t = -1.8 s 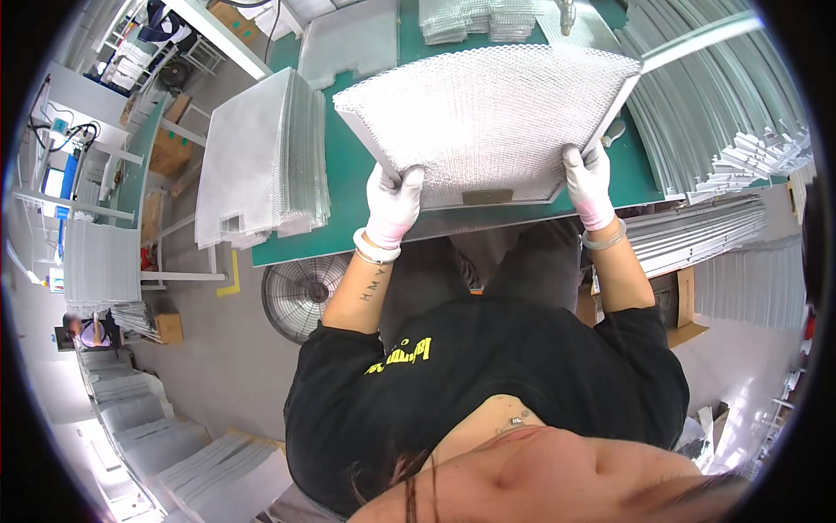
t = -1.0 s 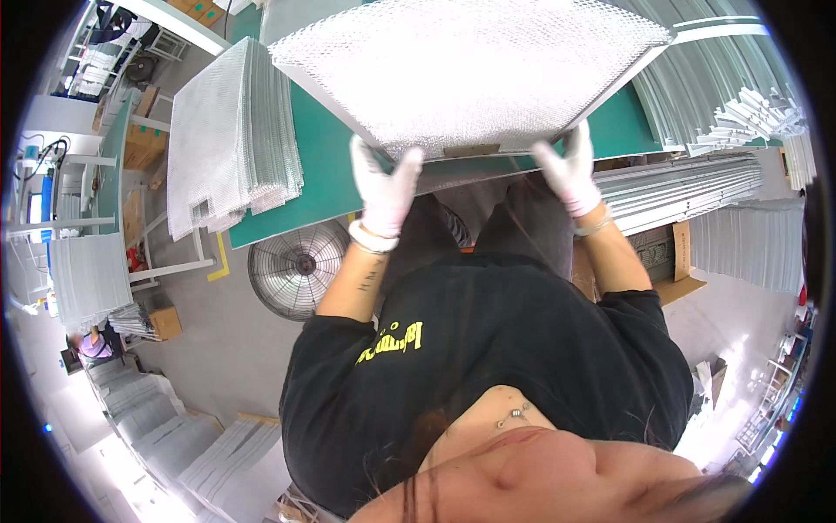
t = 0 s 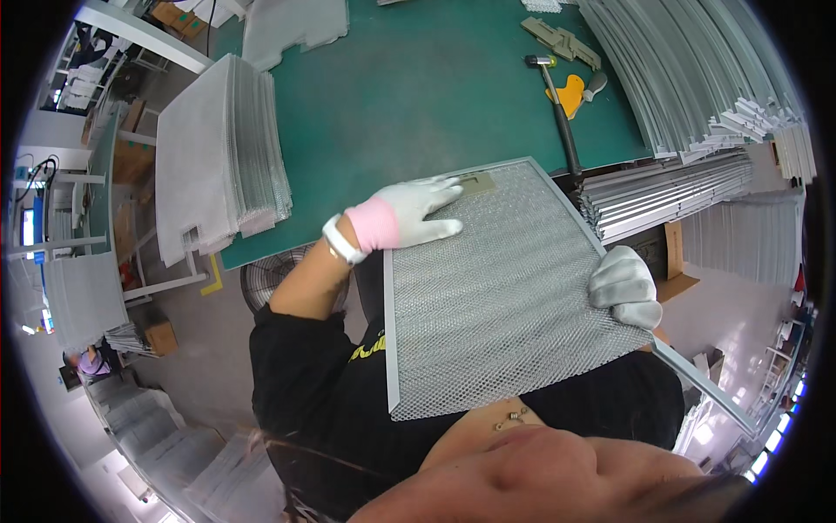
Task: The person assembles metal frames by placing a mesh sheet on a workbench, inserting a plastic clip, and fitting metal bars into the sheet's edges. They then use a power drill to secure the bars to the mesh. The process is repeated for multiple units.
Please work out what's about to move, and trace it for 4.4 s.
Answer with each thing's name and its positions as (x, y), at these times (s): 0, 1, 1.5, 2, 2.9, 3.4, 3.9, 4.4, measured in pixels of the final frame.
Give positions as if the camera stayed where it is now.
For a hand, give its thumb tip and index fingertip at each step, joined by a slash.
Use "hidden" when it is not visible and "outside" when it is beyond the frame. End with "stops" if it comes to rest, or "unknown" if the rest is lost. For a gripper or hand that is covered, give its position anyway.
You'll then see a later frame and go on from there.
aluminium-framed mesh filter panel: (503, 288) (497, 283) (494, 281) (492, 286) (496, 112) (508, 267) (507, 272) (448, 115)
left hand: (456, 226)/(452, 188) (413, 221)/(427, 192) (413, 165)/(431, 151) (508, 175)/(514, 165) (341, 162)/(337, 153) (420, 265)/(445, 232) (411, 217)/(417, 185) (398, 175)/(385, 161)
right hand: (602, 317)/(618, 310) (625, 307)/(622, 293) (613, 313)/(616, 298) (603, 312)/(614, 298) (605, 98)/(604, 76) (647, 271)/(629, 256) (635, 284)/(624, 268) (611, 94)/(604, 79)

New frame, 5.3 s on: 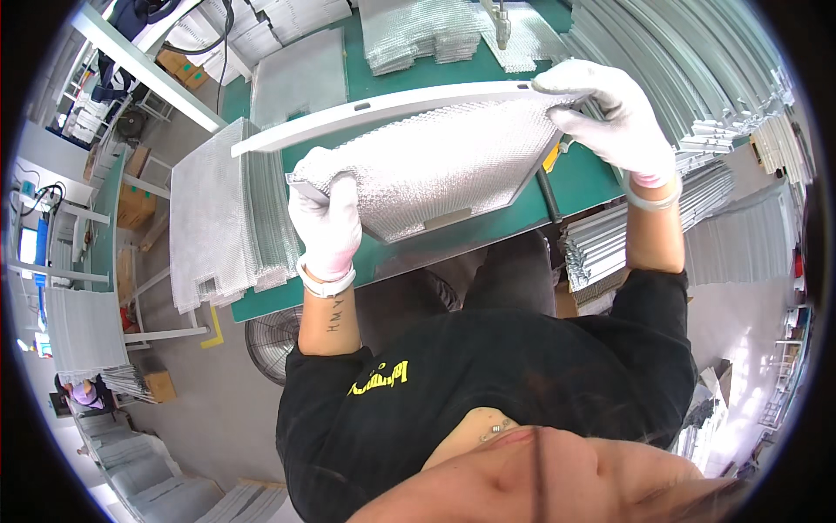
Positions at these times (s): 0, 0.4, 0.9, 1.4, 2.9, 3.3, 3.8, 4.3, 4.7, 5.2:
aluminium-framed mesh filter panel: (438, 163) (432, 185) (415, 189) (409, 184) (437, 175) (471, 155) (371, 168) (375, 167) (369, 169) (371, 154)
black-handled mallet: (545, 190) (545, 190) (545, 190) (545, 190) (545, 190) (543, 155) (637, 123) (631, 104) (589, 143) (535, 163)
left hand: (346, 173)/(341, 164) (354, 176)/(339, 161) (358, 166)/(274, 155) (329, 164)/(281, 141) (327, 182)/(299, 167) (445, 114)/(472, 85) (504, 151)/(487, 90) (502, 134)/(481, 93) (504, 139)/(484, 98) (504, 151)/(494, 112)
right hand: (557, 119)/(541, 83) (540, 140)/(520, 117) (501, 135)/(436, 122) (496, 131)/(437, 114) (583, 101)/(579, 56) (547, 181)/(551, 158) (653, 178)/(647, 140) (648, 168)/(643, 109) (627, 186)/(615, 132) (551, 189)/(540, 157)

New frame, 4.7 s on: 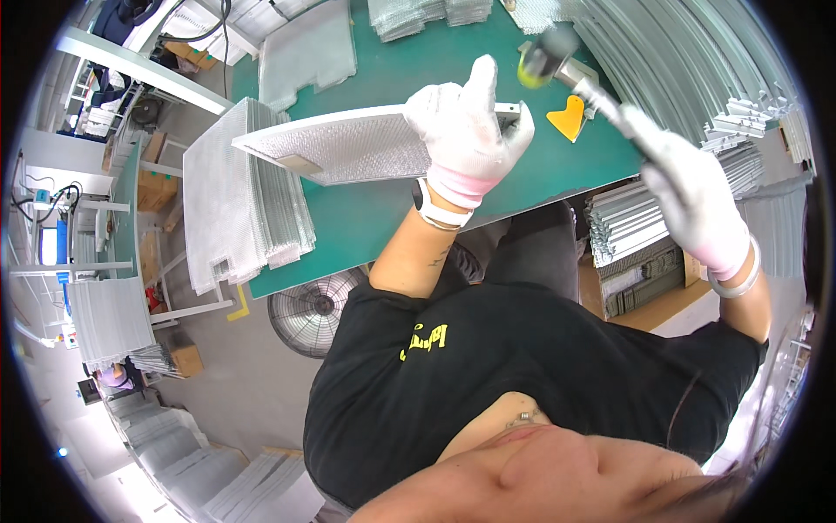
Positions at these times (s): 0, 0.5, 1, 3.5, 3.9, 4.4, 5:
aluminium-framed mesh filter panel: (370, 144) (371, 128) (376, 117) (373, 118) (368, 118) (428, 91) (395, 113)
black-handled mallet: (611, 115) (556, 131) stops
power drill with grey screw feeder: outside outside (502, 3) outside outside (335, 43) (314, 116)
left hand: (517, 106)/(491, 62) (518, 120)/(503, 78) (518, 94)/(501, 98) (512, 120)/(517, 112) (514, 114)/(510, 111) (509, 116)/(495, 114) (512, 132)/(507, 114)
right hand: (655, 167)/(642, 103) (574, 160)/(562, 125) unknown

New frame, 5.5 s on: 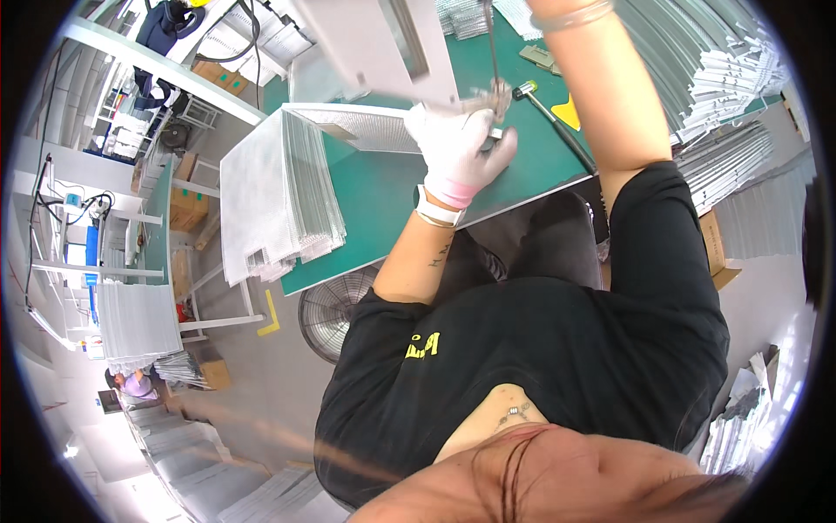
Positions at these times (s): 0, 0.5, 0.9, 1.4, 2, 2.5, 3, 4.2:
aluminium-framed mesh filter panel: (385, 129) (428, 207) (498, 222) (546, 260) (556, 267) (568, 267) (588, 278) (582, 281)
power drill with grey screw feeder: (398, 46) (441, 63) (446, 72) (440, 125) (439, 130) (429, 150) (475, 191) (460, 200)
left hand: (503, 133)/(496, 119) (452, 296)/(453, 289) (450, 197)/(445, 185) (523, 261)/(520, 235) (512, 260)/(529, 239) (547, 260)/(544, 238) (550, 272)/(548, 252) (547, 270)/(546, 249)
right hand: outside outside outside outside outside outside/(440, 10) (563, 128)/(466, 109) (537, 119)/(454, 114)

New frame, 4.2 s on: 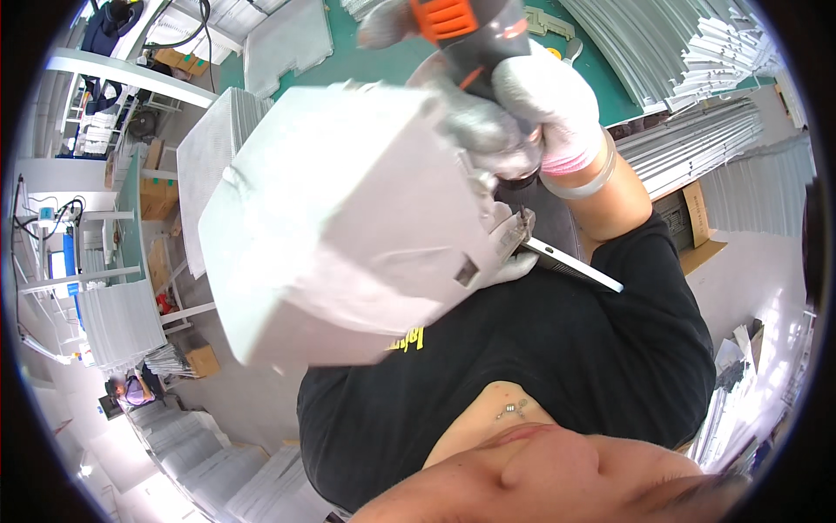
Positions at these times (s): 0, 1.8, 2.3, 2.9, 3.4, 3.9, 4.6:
aluminium-framed mesh filter panel: (559, 259) (423, 128) (522, 83) hidden hidden hidden hidden
power drill with grey screw feeder: (385, 190) hidden outside stops
notched metal mesh sheet: hidden (208, 183) (208, 183) (212, 175) (203, 184) (398, 127) (399, 121)
notched metal mesh sheet: hidden hidden (277, 38) (277, 38) (277, 38) (277, 38) (262, 47)
left hand: (520, 246)/(518, 223) (346, 49)/(327, 55) (405, 127)/(362, 56) (246, 218)/(224, 236) (262, 241)/(232, 210) (386, 158)/(356, 131) (387, 154)/(358, 126)

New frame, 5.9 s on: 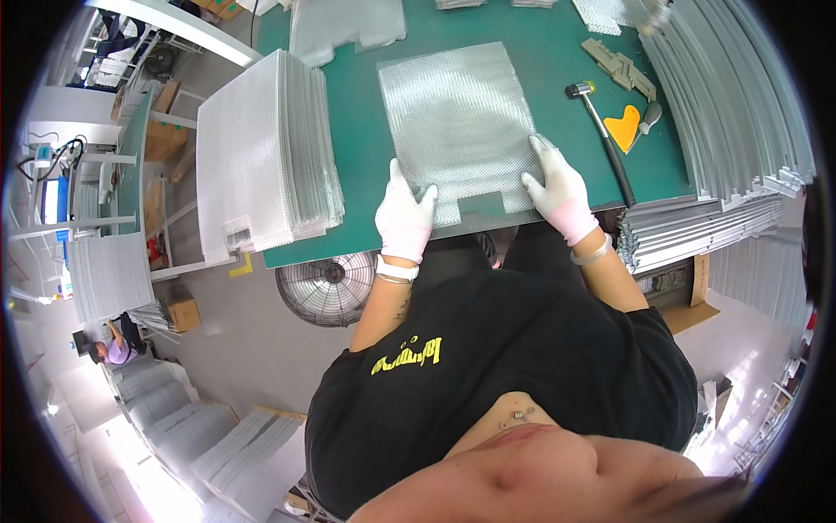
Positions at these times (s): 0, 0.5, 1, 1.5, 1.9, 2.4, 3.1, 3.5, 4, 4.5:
coarse notched metal mesh sheet: outside outside outside outside outside outside outside outside (386, 4) (339, 101)
left hand: (434, 188)/(390, 159) (434, 188)/(413, 152) (413, 184)/(397, 161) (419, 176)/(420, 159) (438, 116)/(432, 94) outside outside outside (346, 74)/(325, 57) (330, 211)/(292, 186)
right hand: (528, 174)/(536, 137) (561, 39)/(568, 25) outside outside outside outside outside outside outside outside

